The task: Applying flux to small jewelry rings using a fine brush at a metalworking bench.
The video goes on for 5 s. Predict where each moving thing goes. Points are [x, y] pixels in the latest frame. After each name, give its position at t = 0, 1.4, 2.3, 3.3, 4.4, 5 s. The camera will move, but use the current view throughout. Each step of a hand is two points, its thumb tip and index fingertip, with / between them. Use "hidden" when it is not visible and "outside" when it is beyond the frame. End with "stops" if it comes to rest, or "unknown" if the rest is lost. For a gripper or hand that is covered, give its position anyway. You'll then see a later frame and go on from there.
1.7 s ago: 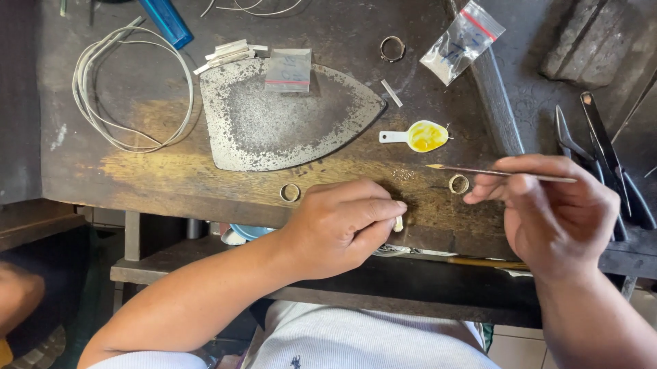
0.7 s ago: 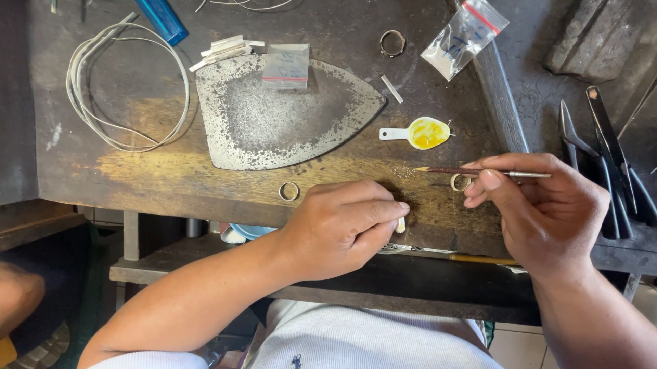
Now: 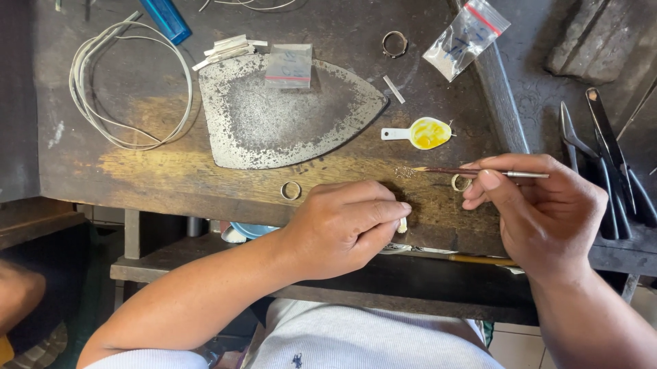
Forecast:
fine brown-handled brush: [480, 172] [482, 173] [473, 194] [480, 192] stops
small silver ring: [402, 223] [399, 213] [397, 203] [397, 207] [405, 193] [406, 193]
left hand: [396, 211]/[408, 213] [394, 202]/[403, 201] [392, 195]/[401, 189] [390, 197]/[400, 193] [408, 207]/[402, 208] [407, 206]/[401, 210]
right hand: [484, 173]/[485, 168] [487, 173]/[486, 168] [481, 196]/[473, 187] [492, 200]/[484, 188] [501, 194]/[488, 184] [505, 193]/[492, 183]

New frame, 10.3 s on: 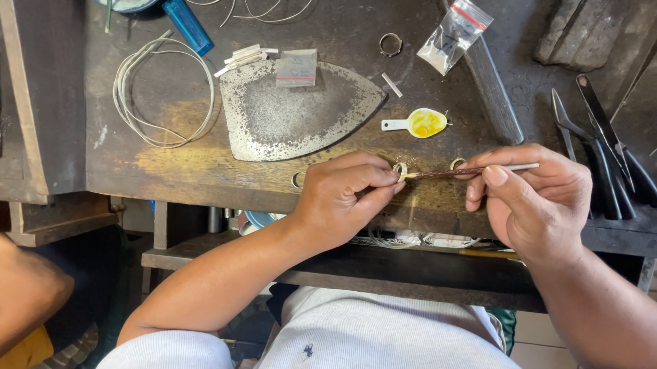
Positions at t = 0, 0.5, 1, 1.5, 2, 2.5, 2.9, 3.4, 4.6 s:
fine brown-handled brush: [472, 170] [475, 170] [479, 170] [481, 166] [477, 157] [474, 157] [483, 166] [469, 173] [471, 174]
small silver ring: [400, 171] [400, 171] [403, 171] [403, 171] [401, 173] [402, 174] [401, 182] stops
left hand: [401, 183]/[395, 188] [401, 182]/[394, 187] [396, 178]/[397, 176] stops
right hand: [487, 171]/[478, 163] [490, 170]/[482, 163] [498, 169]/[491, 164] [503, 167]/[488, 162] [487, 152]/[485, 152] [483, 154]/[482, 152] [504, 168]/[492, 161] [488, 173]/[477, 165] [487, 173]/[477, 165]

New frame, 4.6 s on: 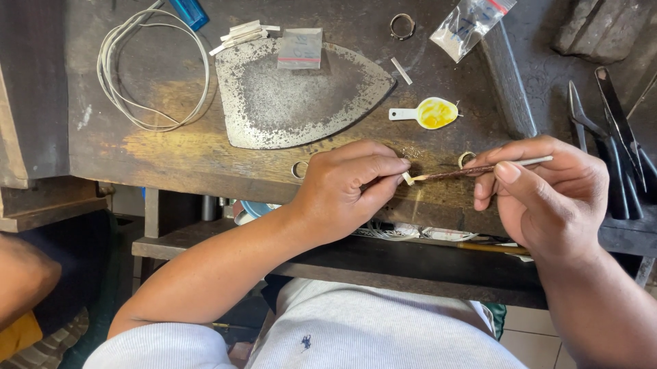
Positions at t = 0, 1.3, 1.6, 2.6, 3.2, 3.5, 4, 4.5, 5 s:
fine brown-handled brush: [483, 168] [486, 165] [486, 165] [487, 164] [488, 164] [487, 164] [486, 164] [492, 164] [515, 130]
left hand: [401, 172]/[408, 165] [409, 178]/[406, 179] [410, 177]/[406, 180] [410, 177]/[406, 180] [410, 177]/[406, 177] [410, 177]/[406, 177] [408, 177]/[406, 177] [409, 176]/[407, 179] [387, 188]/[392, 184]
right hand: [501, 168]/[489, 160] [507, 166]/[496, 158] [507, 166]/[495, 157] [506, 165]/[495, 156] [507, 165]/[496, 159] [506, 165]/[496, 156] [506, 162]/[495, 156] [515, 165]/[503, 156] [556, 131]/[529, 129]

